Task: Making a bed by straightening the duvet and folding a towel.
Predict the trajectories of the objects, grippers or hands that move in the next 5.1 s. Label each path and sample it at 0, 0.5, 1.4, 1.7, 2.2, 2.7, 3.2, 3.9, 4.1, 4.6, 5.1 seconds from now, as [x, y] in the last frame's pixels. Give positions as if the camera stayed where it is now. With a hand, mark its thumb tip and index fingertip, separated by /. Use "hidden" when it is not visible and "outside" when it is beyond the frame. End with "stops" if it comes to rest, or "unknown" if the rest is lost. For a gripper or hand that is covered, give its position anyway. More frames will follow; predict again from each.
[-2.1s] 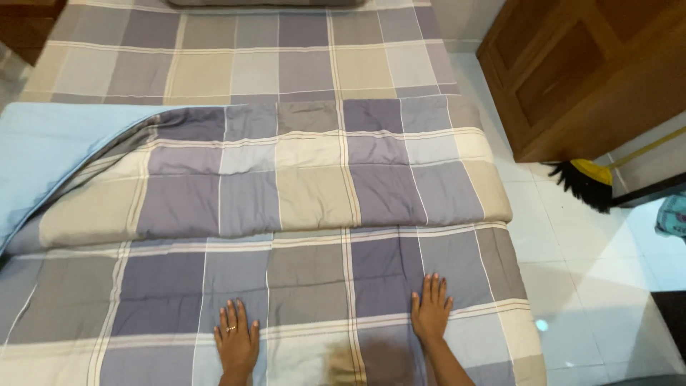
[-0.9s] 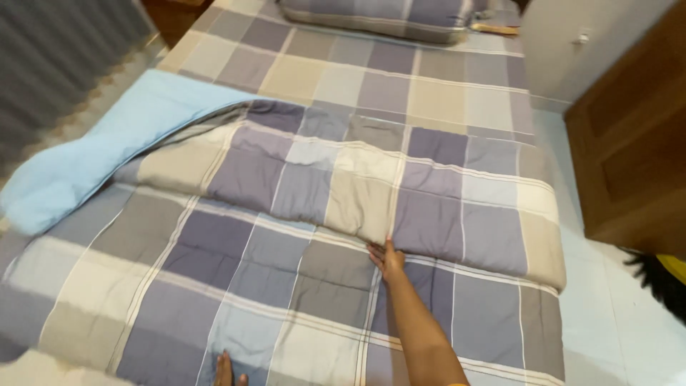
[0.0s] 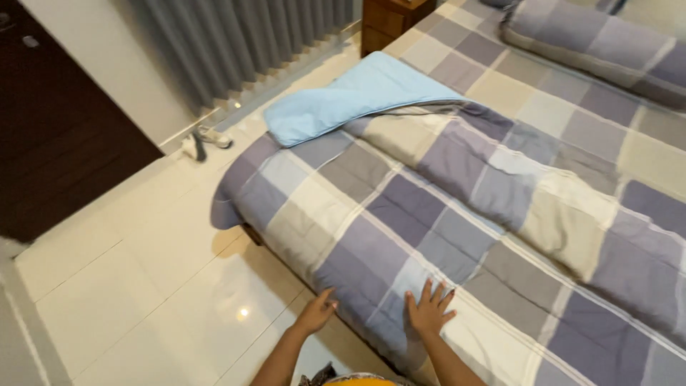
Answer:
plaid duvet with light blue lining: [450, 198] [450, 198] [450, 198] [450, 198] [450, 198] [455, 214] [415, 159] [442, 205] [447, 217] [446, 210] [428, 184]
left hand: [336, 305]/[335, 289] [234, 307]/[236, 298] [184, 184]/[188, 181] [179, 151]/[184, 149] [218, 126]/[226, 125] [282, 88]/[288, 90] [320, 49]/[325, 52] [385, 66]/[388, 69] [397, 79]/[403, 80] [398, 80]/[399, 85] [415, 43]/[420, 49]
right hand: [407, 294]/[432, 281] [315, 267]/[328, 250] [286, 166]/[299, 166] [298, 164]/[307, 170] [323, 155]/[322, 172] [333, 114]/[343, 127] [320, 13]/[334, 18] [371, 84]/[373, 87] [361, 102]/[363, 104] [366, 110]/[361, 118] [365, 98]/[355, 112]

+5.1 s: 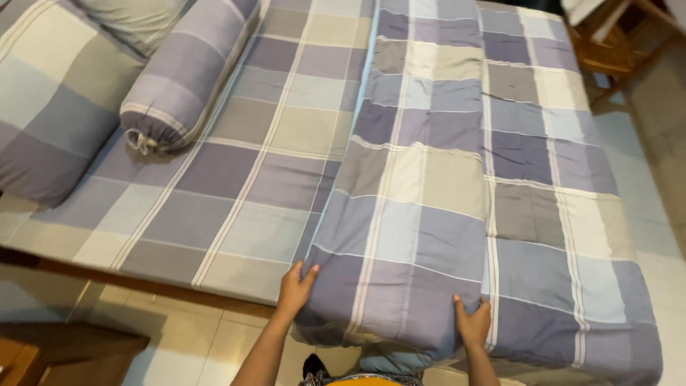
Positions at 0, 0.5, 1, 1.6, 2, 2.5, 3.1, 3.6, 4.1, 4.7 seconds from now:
plaid duvet with light blue lining: [472, 188] [477, 189] [489, 162] [486, 90] [477, 76] [475, 77] [479, 91] [480, 134] [492, 167] [490, 191]
left hand: [317, 266]/[305, 263] [325, 311]/[314, 295] [343, 252]/[326, 244] [361, 150]/[349, 144] [373, 73]/[374, 67] [365, 91]/[352, 84] [356, 181]/[340, 180] [338, 199]/[328, 207] [338, 264]/[323, 278] [334, 281]/[325, 288]
right hand: [456, 296]/[484, 297] [481, 308]/[494, 325] [434, 259]/[455, 242] [437, 165]/[451, 150] [450, 124]/[463, 111] [455, 127]/[467, 115] [475, 218]/[481, 229] [477, 237]/[479, 247] [480, 283]/[489, 303] [486, 308]/[489, 321]

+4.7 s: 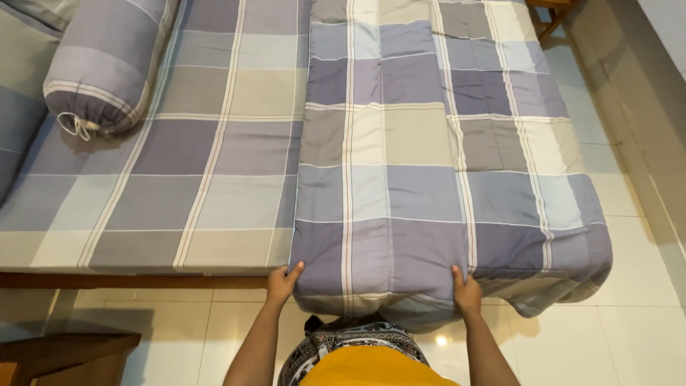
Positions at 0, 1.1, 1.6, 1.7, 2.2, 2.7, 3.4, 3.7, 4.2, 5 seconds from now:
plaid duvet with light blue lining: [445, 150] [430, 159] [300, 126] stops
left hand: [302, 264]/[295, 272] [304, 289]/[296, 288] [304, 304]/[287, 289] [321, 298]/[287, 278] [404, 255]/[387, 225] [464, 229]/[456, 201] [587, 245]/[581, 213] [622, 263]/[638, 240] [611, 254]/[600, 250] [595, 131]/[580, 114]
right hand: [454, 265]/[458, 278] [438, 296]/[441, 292] [451, 310]/[453, 303] [454, 308]/[455, 303] [477, 306]/[476, 306] [500, 252]/[495, 250] [631, 291]/[624, 290] outside outside [623, 166]/[618, 168]

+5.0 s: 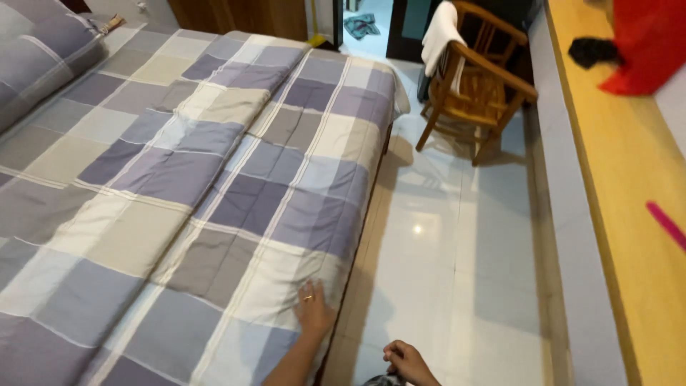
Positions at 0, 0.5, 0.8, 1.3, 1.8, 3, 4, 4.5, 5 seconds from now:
plaid duvet with light blue lining: [214, 193] [214, 193] [214, 193] [214, 193] [214, 193] [246, 76] [224, 82] [204, 66] [199, 71]
left hand: [334, 300]/[320, 273] [354, 215]/[350, 204] [358, 167]/[354, 156] [369, 107]/[367, 100] [367, 76]/[363, 72] [321, 69]/[317, 71] [253, 67]/[255, 73] [243, 63]/[248, 74] [246, 70]/[254, 78]
right hand: [386, 352]/[385, 352] [410, 226]/[408, 228] [412, 197]/[411, 198] [417, 129]/[414, 131] [409, 82]/[408, 86] [318, 51]/[318, 55] [279, 34]/[280, 39] [218, 35]/[217, 38] [184, 37]/[177, 37]

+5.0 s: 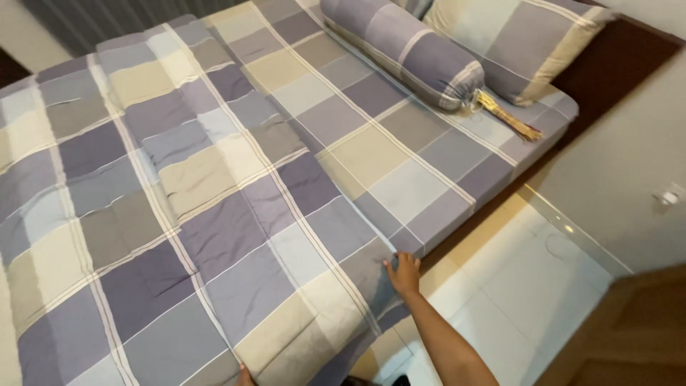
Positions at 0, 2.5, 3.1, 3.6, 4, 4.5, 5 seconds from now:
plaid duvet with light blue lining: [177, 214] [202, 180] [202, 180] [186, 164] [155, 163] [168, 179] [183, 186]
straw hand broom: [508, 118] [445, 42] [281, 231] [133, 162] [182, 343] [213, 268] [325, 317]
left hand: [256, 331]/[256, 342] [348, 219]/[326, 215] [281, 286]/[254, 306] [269, 352]/[260, 367] [261, 358]/[256, 369] [277, 362]/[270, 378] outside
right hand: [384, 261]/[396, 253] [452, 145]/[452, 143] [355, 202]/[346, 197] [203, 184]/[199, 181] [235, 300]/[222, 313] [289, 217]/[286, 221] [378, 229]/[367, 236]

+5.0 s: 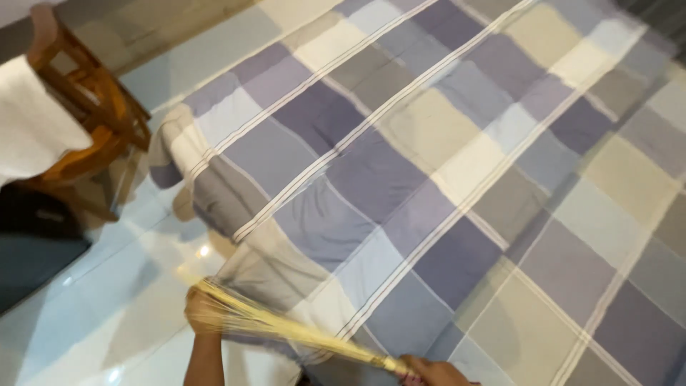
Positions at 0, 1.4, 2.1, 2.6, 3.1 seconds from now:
plaid duvet with light blue lining: [386, 150] [506, 92] [443, 118] stops
straw hand broom: [300, 335] [557, 138] [269, 115] [301, 178] [313, 153]
left hand: [219, 287]/[206, 281] [276, 127]/[249, 107] [239, 203]/[225, 200] [250, 240]/[250, 237] [234, 200]/[239, 200]
right hand: [418, 377]/[405, 362] [491, 223]/[491, 222] [306, 226]/[313, 210] [335, 277]/[342, 262] [326, 217]/[334, 212]

